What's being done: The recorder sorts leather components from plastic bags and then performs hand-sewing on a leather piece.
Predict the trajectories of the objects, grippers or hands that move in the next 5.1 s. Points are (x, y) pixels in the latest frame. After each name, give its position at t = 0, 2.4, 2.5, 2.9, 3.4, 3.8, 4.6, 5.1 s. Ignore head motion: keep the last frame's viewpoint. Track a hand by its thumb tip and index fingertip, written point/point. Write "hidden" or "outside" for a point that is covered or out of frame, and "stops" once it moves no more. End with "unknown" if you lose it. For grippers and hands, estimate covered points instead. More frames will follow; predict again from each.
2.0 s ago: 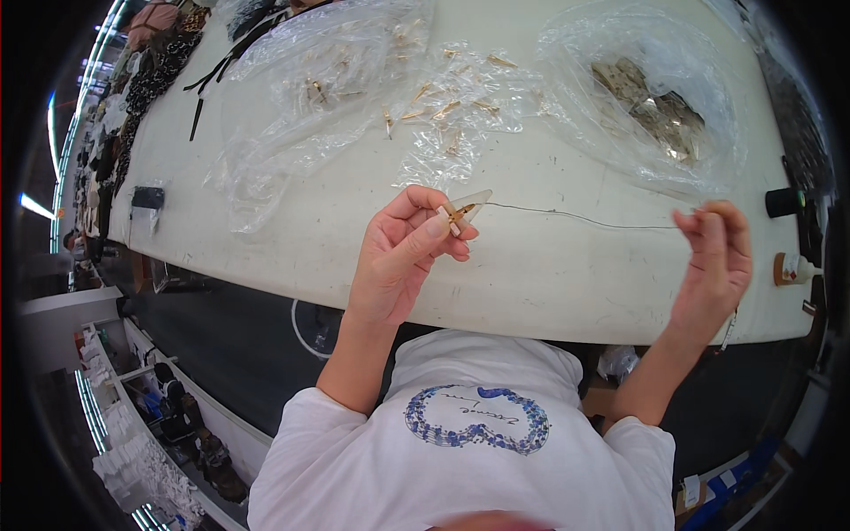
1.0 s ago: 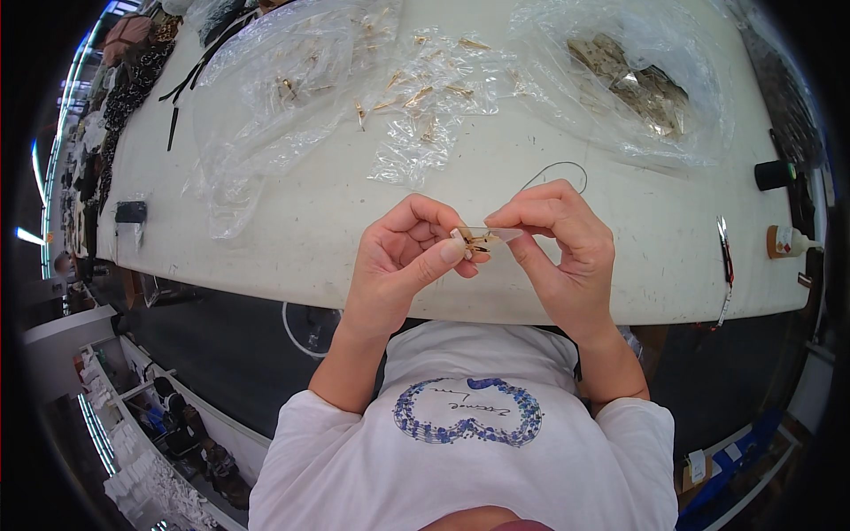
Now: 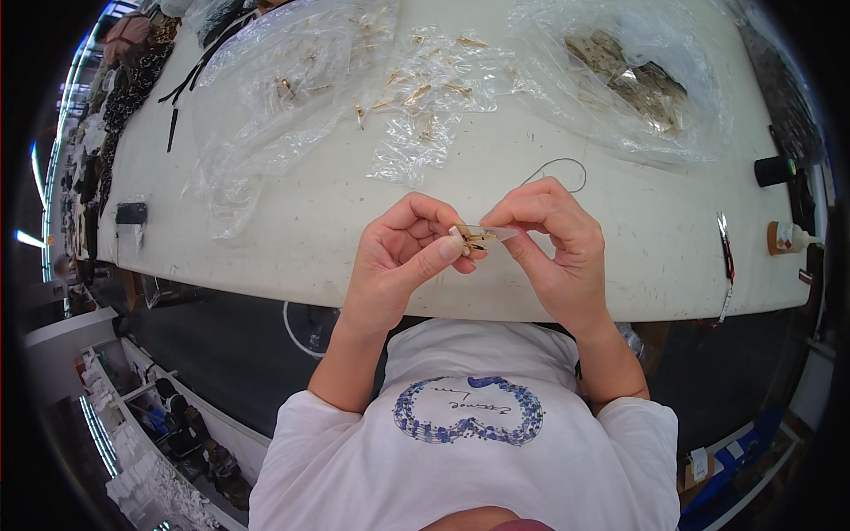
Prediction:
gold metal ornament with translucent backing: (473, 238) (479, 243) (479, 242) (479, 242) (479, 241) (479, 242) (476, 226) (411, 169)
needle with black thread: (563, 159) (567, 160) (567, 161) (568, 159) (568, 159) (568, 159) (560, 163) (571, 190)
right hand: (506, 232)/(491, 221) (507, 238)/(496, 229) (506, 239)/(495, 230) (507, 240)/(494, 230) (505, 238)/(494, 228) (506, 239)/(493, 229) (501, 235)/(494, 227) (782, 244)/(778, 224)

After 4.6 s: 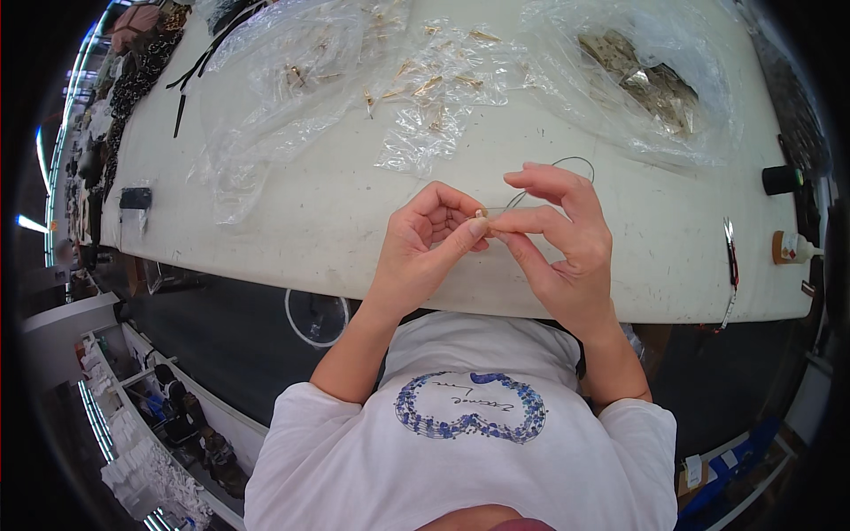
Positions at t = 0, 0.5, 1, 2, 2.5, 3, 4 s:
gold metal ornament with translucent backing: (483, 219) (420, 159) (348, 134) (468, 203) (471, 206) (473, 204) (493, 229)
needle with black thread: (571, 158) (580, 187) (554, 166) (476, 168) (476, 169) (478, 168) (515, 176)
left hand: (479, 222)/(478, 212) (408, 169)/(411, 162) (335, 147)/(339, 136) (447, 213)/(442, 197) (454, 217)/(446, 197) (457, 215)/(450, 196) (471, 224)/(483, 222)
right hand: (508, 228)/(502, 219) (788, 252)/(785, 232) (796, 276)/(801, 246) (496, 248)/(503, 201) (496, 240)/(498, 201) (499, 238)/(504, 200) (515, 231)/(511, 217)

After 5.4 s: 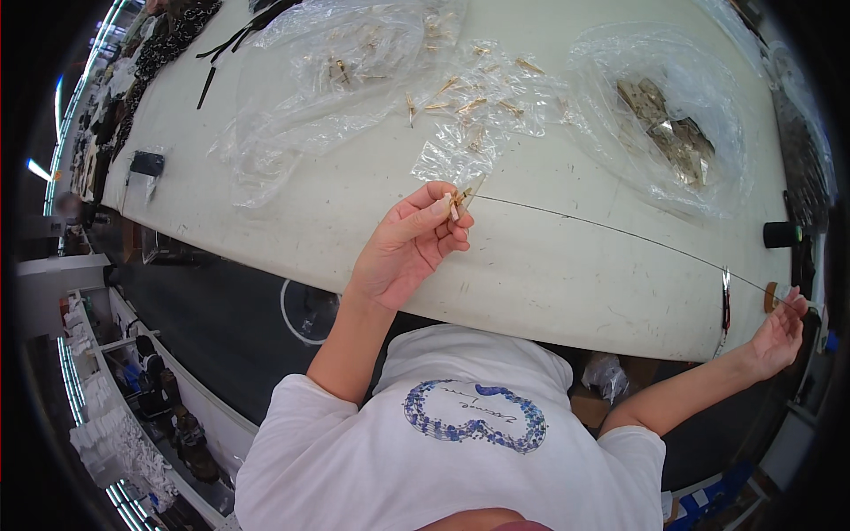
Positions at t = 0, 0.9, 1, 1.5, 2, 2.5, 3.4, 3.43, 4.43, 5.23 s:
gold metal ornament with translucent backing: (461, 198) (540, 233) (538, 226) (503, 191) (511, 208) (521, 211) (525, 222) (525, 223) (523, 234) (523, 230)
needle with black thread: (624, 232) (552, 199) (620, 228) (602, 224) (596, 229) (593, 225) (583, 178) (583, 179) (585, 180) (587, 196)
left hand: (437, 201)/(452, 195) (521, 234)/(520, 215) (529, 243)/(528, 215) (502, 208)/(500, 190) (507, 218)/(503, 204) (517, 223)/(513, 210) (512, 231)/(517, 214) (512, 232)/(517, 215) (519, 235)/(518, 228) (515, 245)/(513, 228)
right hand: (801, 322)/(801, 311) (553, 235)/(555, 234) (543, 234)/(546, 229) (537, 259)/(533, 251) (521, 273)/(515, 270) (615, 227)/(611, 214) (532, 253)/(550, 241) (532, 253)/(551, 241) (533, 255)/(551, 247) (540, 262)/(534, 235)

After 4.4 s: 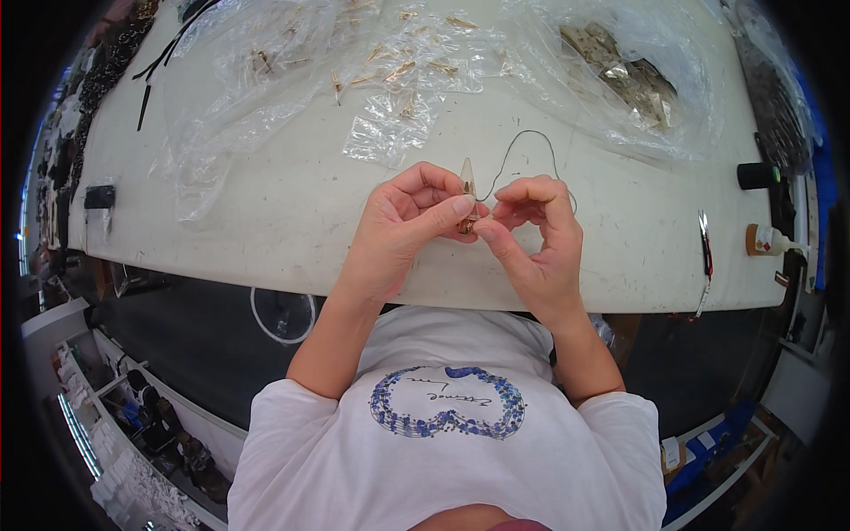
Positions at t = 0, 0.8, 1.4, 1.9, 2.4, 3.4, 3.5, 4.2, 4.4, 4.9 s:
gold metal ornament with translucent backing: (469, 199) (467, 194) (461, 211) (474, 196) (452, 164) (479, 177) (479, 177) (417, 173) (389, 160) (498, 203)
needle with black thread: (531, 130) (536, 148) (503, 219) (513, 217) (478, 204) (498, 196) (498, 197) (514, 195) (516, 176) (520, 203)
left hand: (464, 201)/(462, 194) (461, 212)/(457, 193) (467, 211)/(470, 204) (473, 206)/(472, 198) (448, 175)/(452, 162) (465, 182)/(465, 183) (466, 183)/(466, 184) (407, 157)/(413, 159) (385, 150)/(391, 153) (494, 212)/(489, 211)
right hand: (483, 220)/(501, 209) (493, 227)/(482, 198) (518, 186)/(499, 192) (533, 179)/(506, 169) (501, 215)/(482, 210) (482, 204)/(483, 197) (482, 203)/(484, 197) (552, 206)/(542, 202) (628, 203)/(616, 198) (542, 207)/(540, 181)

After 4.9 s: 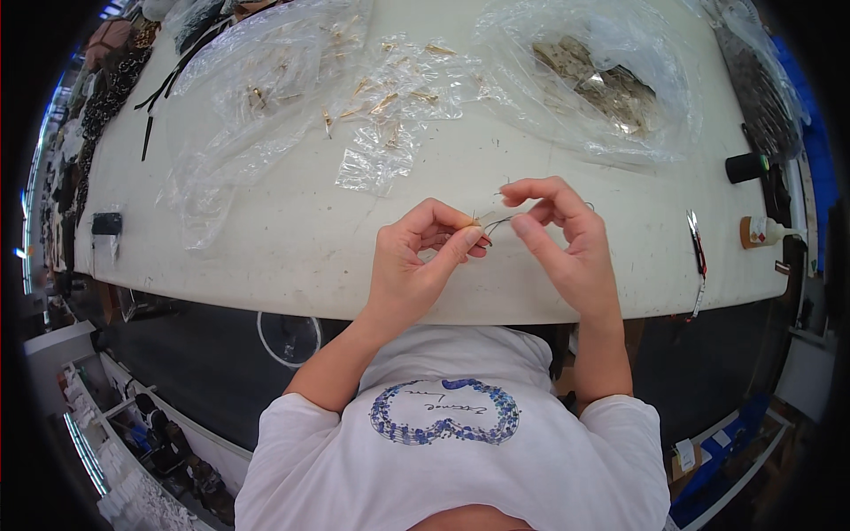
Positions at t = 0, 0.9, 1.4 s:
gold metal ornament with translucent backing: (479, 223) (476, 248) (472, 271)
needle with black thread: (501, 222) (574, 212) (549, 203)
left hand: (475, 232)/(472, 231) (472, 244)/(468, 248) (476, 262)/(468, 264)
right hand: (522, 223)/(518, 199) (484, 232)/(486, 233) (663, 108)/(650, 111)

